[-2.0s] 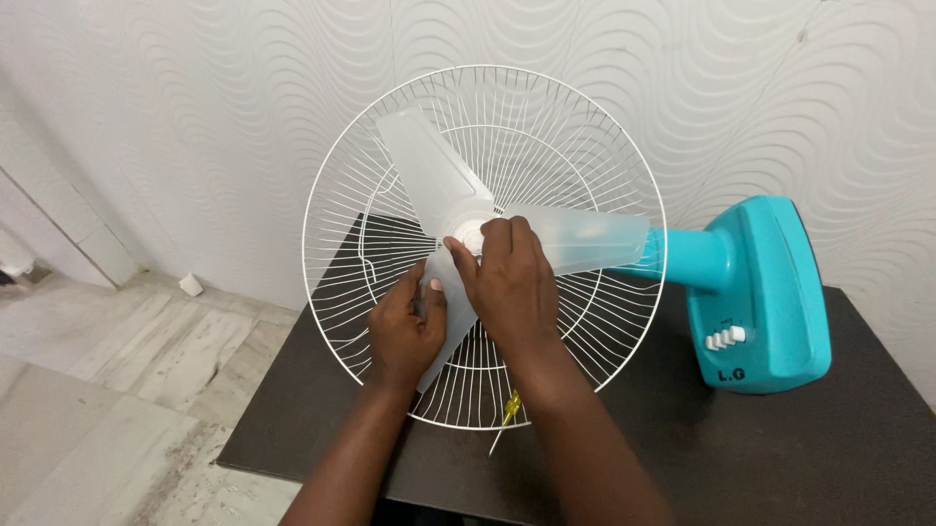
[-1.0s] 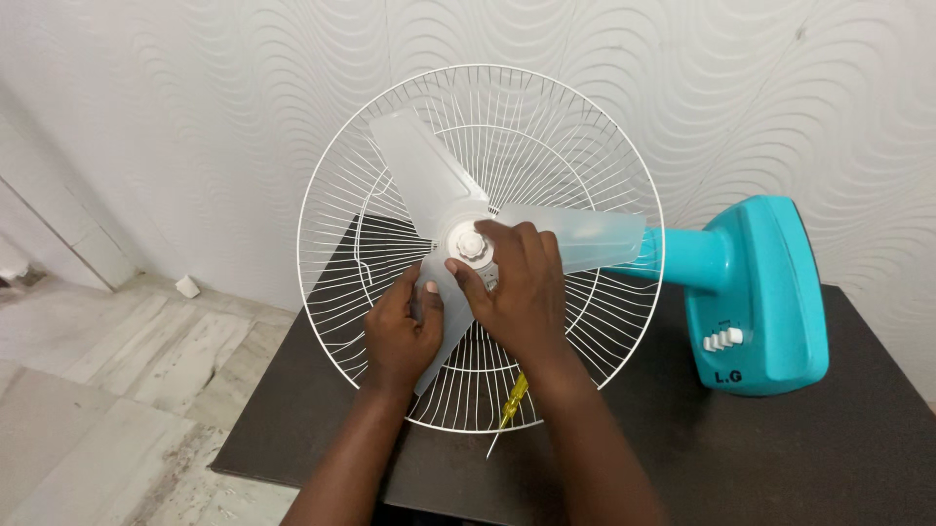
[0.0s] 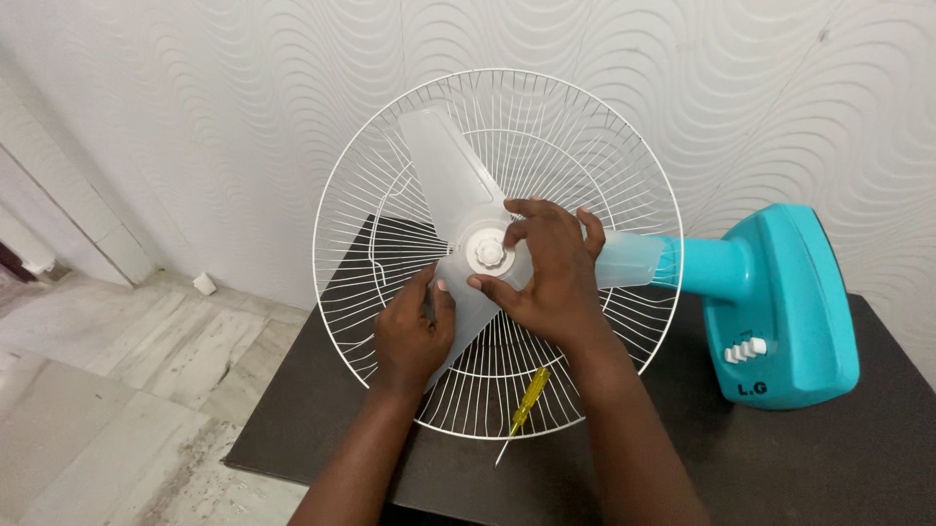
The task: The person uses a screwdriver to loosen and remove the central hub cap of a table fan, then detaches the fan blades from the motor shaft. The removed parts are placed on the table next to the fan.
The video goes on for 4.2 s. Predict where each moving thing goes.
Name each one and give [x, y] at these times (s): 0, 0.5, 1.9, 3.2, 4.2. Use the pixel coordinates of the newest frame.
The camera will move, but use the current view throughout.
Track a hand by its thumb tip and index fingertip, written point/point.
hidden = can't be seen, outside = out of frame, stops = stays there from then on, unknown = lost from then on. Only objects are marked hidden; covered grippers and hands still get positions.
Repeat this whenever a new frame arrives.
white round hub cap: [490, 251] [489, 254] [491, 254] [533, 294] [572, 345]
left hand: [443, 284]/[435, 269] [442, 284]/[436, 270] [443, 282]/[437, 266] [443, 283]/[437, 270] [555, 380]/[563, 349]
right hand: [467, 284]/[507, 242] [477, 284]/[511, 242] [474, 291]/[496, 223] [518, 314]/[543, 289] [558, 359]/[587, 323]

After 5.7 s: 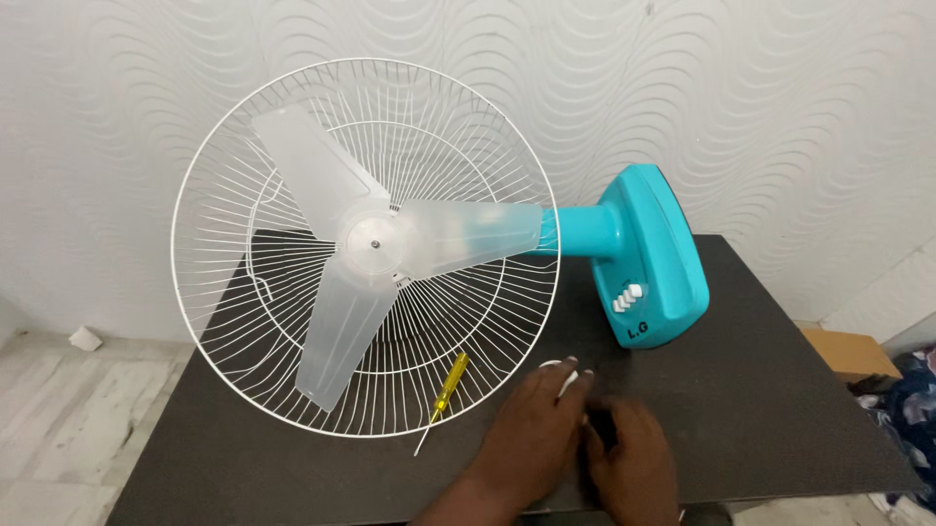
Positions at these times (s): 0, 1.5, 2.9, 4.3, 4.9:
white round hub cap: [560, 376] [717, 385] [783, 372] [777, 372] [771, 374]
left hand: [580, 420]/[584, 378] [699, 394]/[723, 367] [708, 405]/[715, 393] [709, 413]/[709, 402] [654, 469]/[662, 451]
right hand: [588, 430]/[595, 403] [718, 400]/[724, 381] [787, 389]/[799, 391] [771, 386]/[780, 398] [672, 410]/[686, 420]

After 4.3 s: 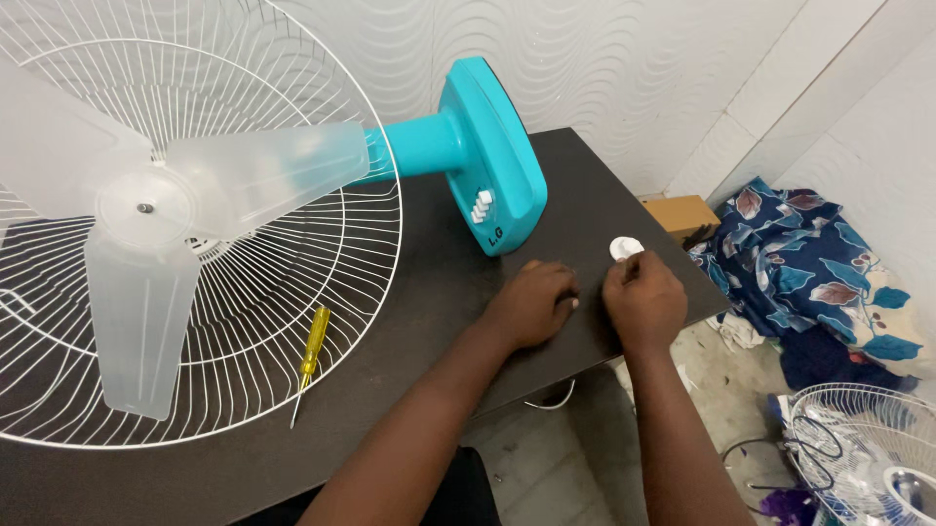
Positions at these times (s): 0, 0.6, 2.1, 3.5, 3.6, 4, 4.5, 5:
left hand: [574, 303]/[573, 293] [530, 372]/[535, 353] [173, 294]/[106, 262] [106, 238]/[121, 232] [100, 225]/[118, 226] [119, 217]/[139, 213] [120, 218]/[132, 211] [86, 252]/[121, 225]
right hand: [622, 262]/[630, 271] [542, 311]/[557, 315] [233, 263]/[236, 265] [183, 316]/[193, 252] [184, 311]/[194, 249] [181, 313]/[185, 249] [176, 315]/[169, 276] [174, 332]/[167, 295]

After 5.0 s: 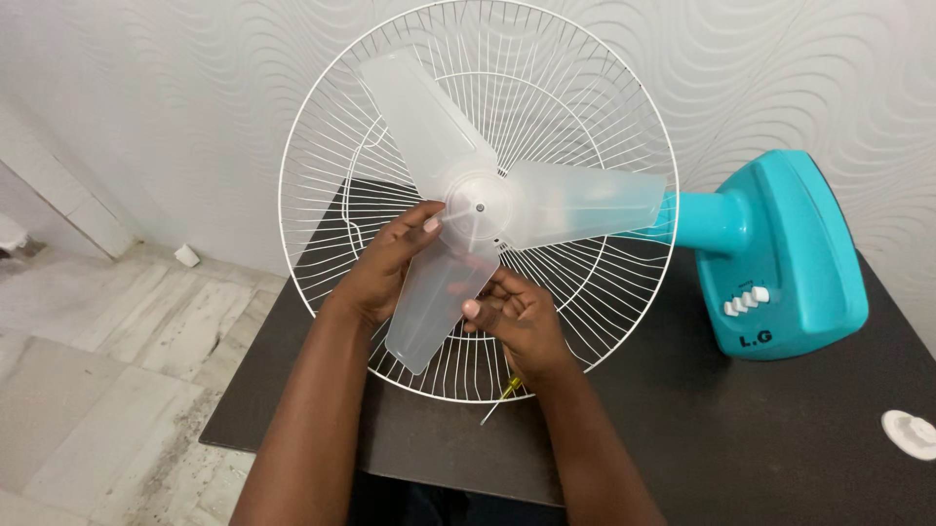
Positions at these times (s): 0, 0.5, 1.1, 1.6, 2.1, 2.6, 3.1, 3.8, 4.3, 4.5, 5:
translucent three-blade fan propeller: [480, 207] [481, 207] [487, 203] [515, 223] [558, 275] [625, 340] [686, 404] [776, 454] [930, 467] outside outside
left hand: [438, 222]/[454, 207] [399, 206]/[451, 211] [448, 231]/[459, 205] [457, 228]/[478, 200] [504, 294]/[539, 267] [599, 338]/[617, 332] [651, 338]/[660, 395] [724, 422]/[738, 472] [825, 441]/[860, 487] [846, 446]/[893, 494] [851, 447]/[859, 479]
right hand: [465, 306]/[461, 272] [469, 314]/[463, 273] [489, 295]/[484, 277] [539, 310]/[530, 290] [565, 367]/[558, 343] [611, 431]/[609, 403] [713, 478]/[689, 453] outside/[793, 498] outside outside outside

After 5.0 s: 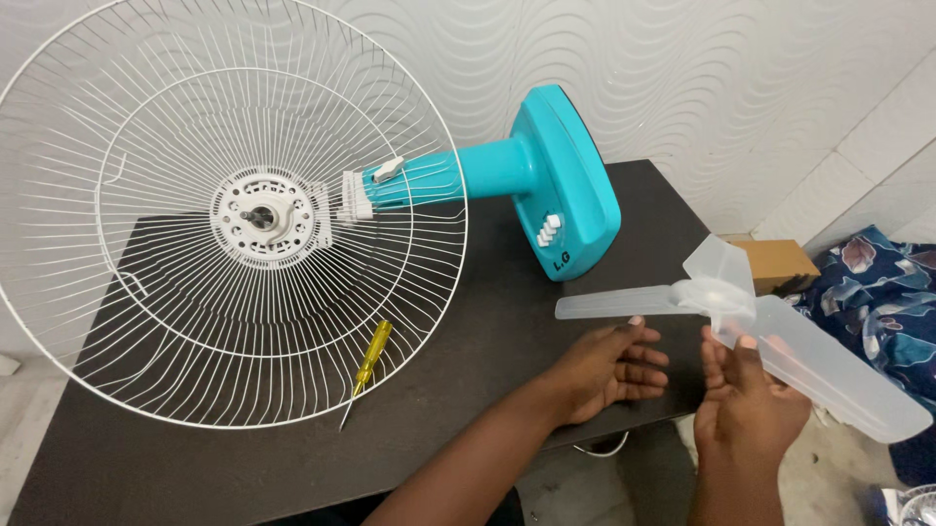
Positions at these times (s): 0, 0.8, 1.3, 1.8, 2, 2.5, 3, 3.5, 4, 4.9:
translucent three-blade fan propeller: [715, 300] [702, 267] [694, 267] stops
yellow-handled screwdriver: [366, 373] [366, 373] [366, 373] [366, 373] [366, 373] [371, 351] [383, 339] [350, 307] [314, 350] [303, 396]
left hand: [637, 317]/[654, 340] [639, 336]/[651, 337] [643, 343]/[653, 344] [596, 378]/[585, 362] [538, 383]/[535, 359] [372, 310]/[370, 299] [381, 354]/[365, 359] [348, 314]/[346, 306] [336, 334]/[328, 325] [312, 340]/[309, 347]
right hand: [741, 336]/[772, 326] [724, 314]/[714, 318] [690, 312]/[693, 324] [615, 329]/[630, 332] [549, 343]/[559, 342] [429, 366]/[437, 346] [431, 356]/[437, 351] [431, 347]/[436, 347] [434, 349]/[438, 347] [245, 260]/[271, 203]

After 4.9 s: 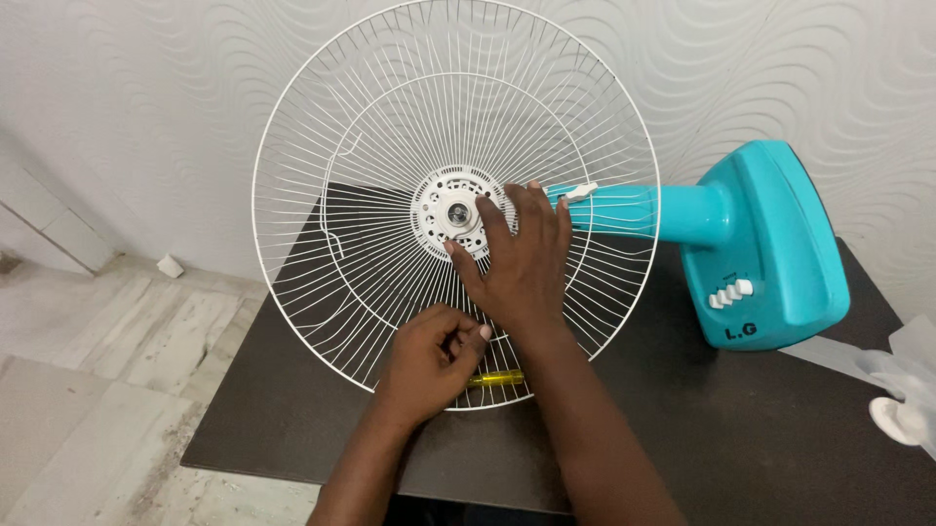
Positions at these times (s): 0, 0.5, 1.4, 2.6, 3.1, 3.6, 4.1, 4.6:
left hand: [486, 333]/[477, 338] [451, 254]/[437, 202] [443, 246]/[444, 196] [426, 225]/[433, 210] [440, 263]/[449, 269] [430, 242]/[442, 211] [434, 224]/[459, 187] [445, 242]/[454, 195]
right hand: [449, 244]/[486, 199] [455, 248]/[487, 206] [452, 252]/[485, 209] [459, 248]/[484, 207] [475, 239]/[468, 200] [479, 235]/[486, 212] [482, 239]/[484, 215] [479, 243]/[486, 227]

